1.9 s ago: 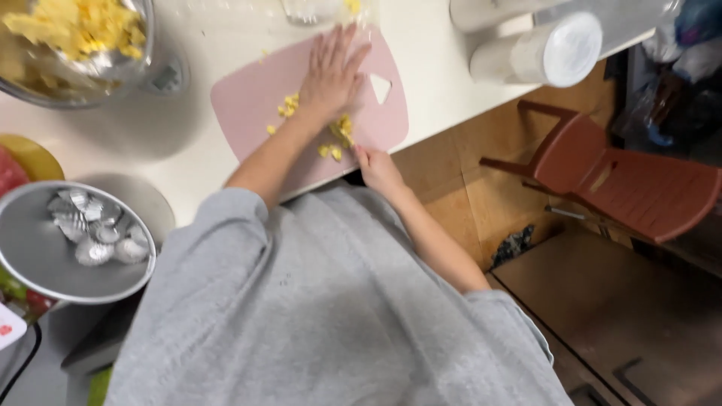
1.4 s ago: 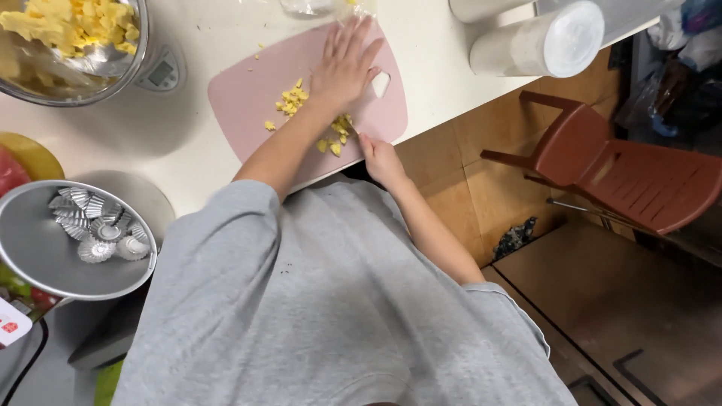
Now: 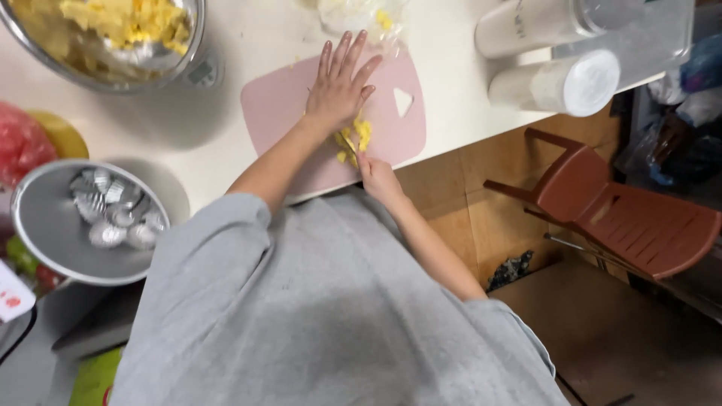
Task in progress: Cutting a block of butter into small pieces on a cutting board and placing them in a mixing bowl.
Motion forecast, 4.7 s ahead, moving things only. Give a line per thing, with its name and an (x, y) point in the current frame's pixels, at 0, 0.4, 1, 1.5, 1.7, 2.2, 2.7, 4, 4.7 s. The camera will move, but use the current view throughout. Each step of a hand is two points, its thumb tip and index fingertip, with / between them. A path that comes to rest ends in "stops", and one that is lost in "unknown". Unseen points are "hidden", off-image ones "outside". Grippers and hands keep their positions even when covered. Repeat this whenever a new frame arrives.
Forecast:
cleaver knife with wooden handle: (352, 148) (347, 153) (346, 147) (347, 155) (345, 151) (361, 152) (371, 119) (364, 92) (367, 90)
left hand: (374, 88)/(379, 55) (363, 86)/(365, 54) (351, 97)/(346, 67) (341, 97)/(340, 71) (340, 97)/(337, 71) (341, 108)/(331, 81) (340, 97)/(323, 68) (334, 64)/(311, 35) (336, 64)/(309, 35)
right hand: (359, 156)/(361, 173) (353, 150)/(356, 166) (350, 156)/(354, 166) (349, 156)/(357, 171) (350, 157)/(355, 168) (364, 153)/(378, 162) (371, 121)/(395, 119) (366, 91)/(389, 90) (370, 92)/(392, 88)

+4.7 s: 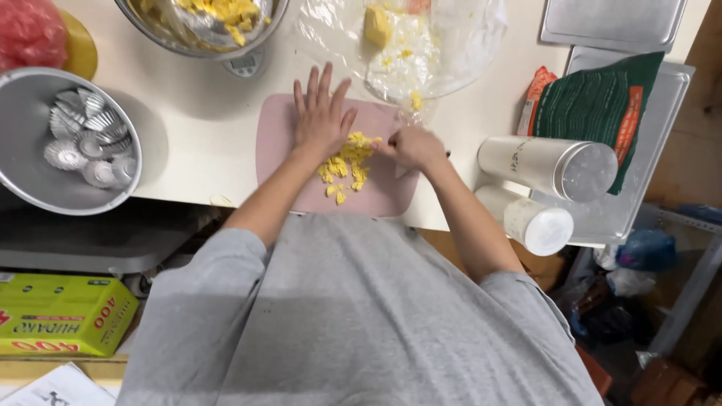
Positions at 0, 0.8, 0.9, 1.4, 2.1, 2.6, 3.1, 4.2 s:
cleaver knife with wooden handle: (368, 144) (354, 175) (349, 193) (347, 189) (350, 173) (351, 171) (345, 176) (348, 165)
left hand: (353, 112)/(341, 79) (338, 149)/(326, 119) (334, 162)/(323, 132) (330, 153)/(319, 127) (338, 141)/(318, 109) (339, 143)/(318, 111) (338, 143)/(315, 110) (341, 137)/(320, 102)
right hand: (370, 147)/(389, 152) (356, 182)/(377, 188) (354, 196)/(374, 201) (350, 195)/(373, 198) (353, 178)/(372, 183) (350, 176)/(372, 182) (347, 176)/(369, 181) (351, 170)/(374, 176)

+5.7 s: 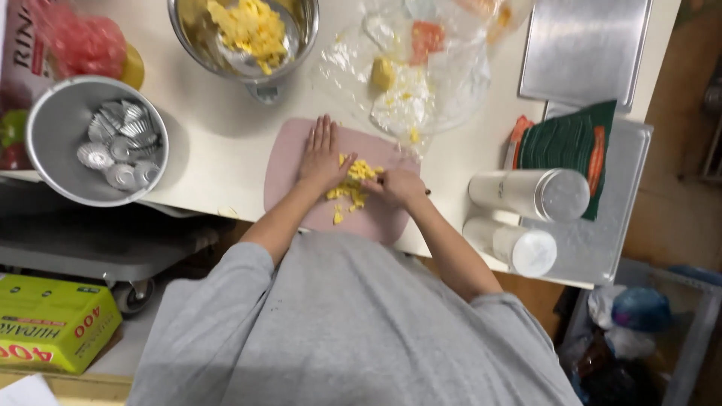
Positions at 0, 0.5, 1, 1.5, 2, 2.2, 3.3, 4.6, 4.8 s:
cleaver knife with wooden handle: (361, 180) (356, 196) (353, 201) (355, 199) (371, 194) (382, 179) (375, 179) (385, 192) (386, 197)
left hand: (354, 156)/(331, 123) (353, 174)/(331, 139) (354, 175)/(332, 142) (360, 177)/(345, 143) (363, 171)/(353, 137) (361, 170)/(351, 138) (380, 214)/(382, 185) (386, 229)/(390, 195) (383, 221)/(382, 186)
right hand: (363, 185)/(377, 189) (360, 200)/(374, 206) (356, 202)/(372, 208) (357, 203)/(374, 211) (379, 198)/(392, 210) (393, 189)/(403, 210) (393, 193)/(390, 221) (403, 201)/(404, 230) (404, 204)/(408, 233)

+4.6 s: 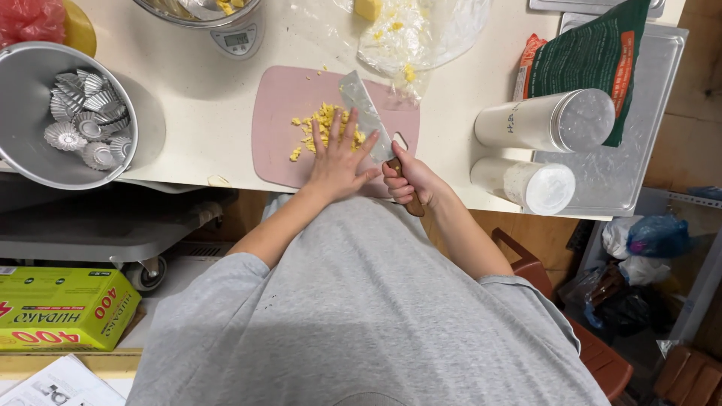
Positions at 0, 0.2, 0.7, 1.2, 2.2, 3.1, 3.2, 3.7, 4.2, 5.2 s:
cleaver knife with wooden handle: (375, 133) (376, 139) (388, 156) (374, 150) (384, 155) (372, 177) (370, 172) (373, 170) (391, 141) (383, 141)
left hand: (380, 174)/(380, 135) (376, 166)/(370, 126) (360, 142)/(348, 103) (369, 167)/(367, 136) (365, 157)/(364, 123) (325, 118)/(336, 105) (328, 123)/(340, 112) (319, 131)/(328, 127) (314, 132)/(298, 108) (323, 120)/(310, 96)
right hand: (396, 141)/(400, 174) (397, 145)/(404, 177) (410, 160)/(421, 191) (381, 170)/(395, 177) (396, 178)/(412, 179) (385, 187)/(390, 207) (385, 187)/(388, 209) (392, 182)/(390, 207) (401, 168)/(396, 177) (392, 163)/(390, 171)

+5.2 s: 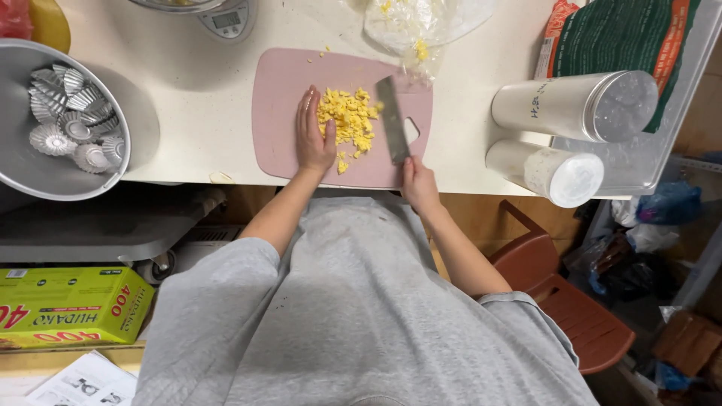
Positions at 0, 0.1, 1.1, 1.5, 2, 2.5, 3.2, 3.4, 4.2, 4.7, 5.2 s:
cleaver knife with wooden handle: (396, 134) (378, 142) (359, 143) outside outside outside outside outside outside outside outside
pile of chopped butter pieces: (347, 117) (348, 117) (335, 101) outside outside outside stops
left hand: (333, 118)/(318, 91) (341, 118)/(322, 89) (263, 107)/(273, 81) (162, 3)/outside outside outside outside outside outside outside outside
right hand: (406, 159)/(404, 166) (391, 164)/(391, 170) (380, 152)/(375, 173) outside/(265, 22) outside outside outside outside outside outside outside

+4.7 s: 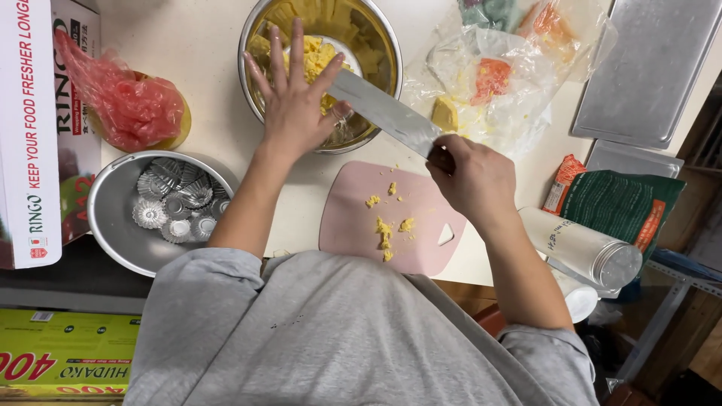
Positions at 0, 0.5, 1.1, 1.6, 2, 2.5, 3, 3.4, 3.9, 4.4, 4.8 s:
cleaver knife with wooden handle: (403, 123) (381, 133) (391, 123) (394, 110) (393, 116) (378, 142) (381, 130) (390, 124) (397, 134) (430, 201) (419, 200)
left hand: (352, 102)/(338, 56) (301, 61)/(332, 34) (341, 93)/(338, 62) (351, 104)/(340, 69) (362, 119)/(350, 81) (286, 50)/(302, 25) (333, 95)/(334, 74) (316, 80)/(314, 63) (320, 103)/(317, 90) (377, 223)/(372, 206) (379, 228)/(366, 206)
right hand: (431, 163)/(440, 149) (400, 164)/(405, 156) (403, 151)/(409, 149) (413, 153)/(422, 135) (414, 157)/(423, 133) (403, 176)/(408, 166) (402, 167)/(405, 160) (411, 168)/(418, 155) (421, 182)/(416, 184) (444, 221)/(445, 222) (440, 213)/(443, 211)

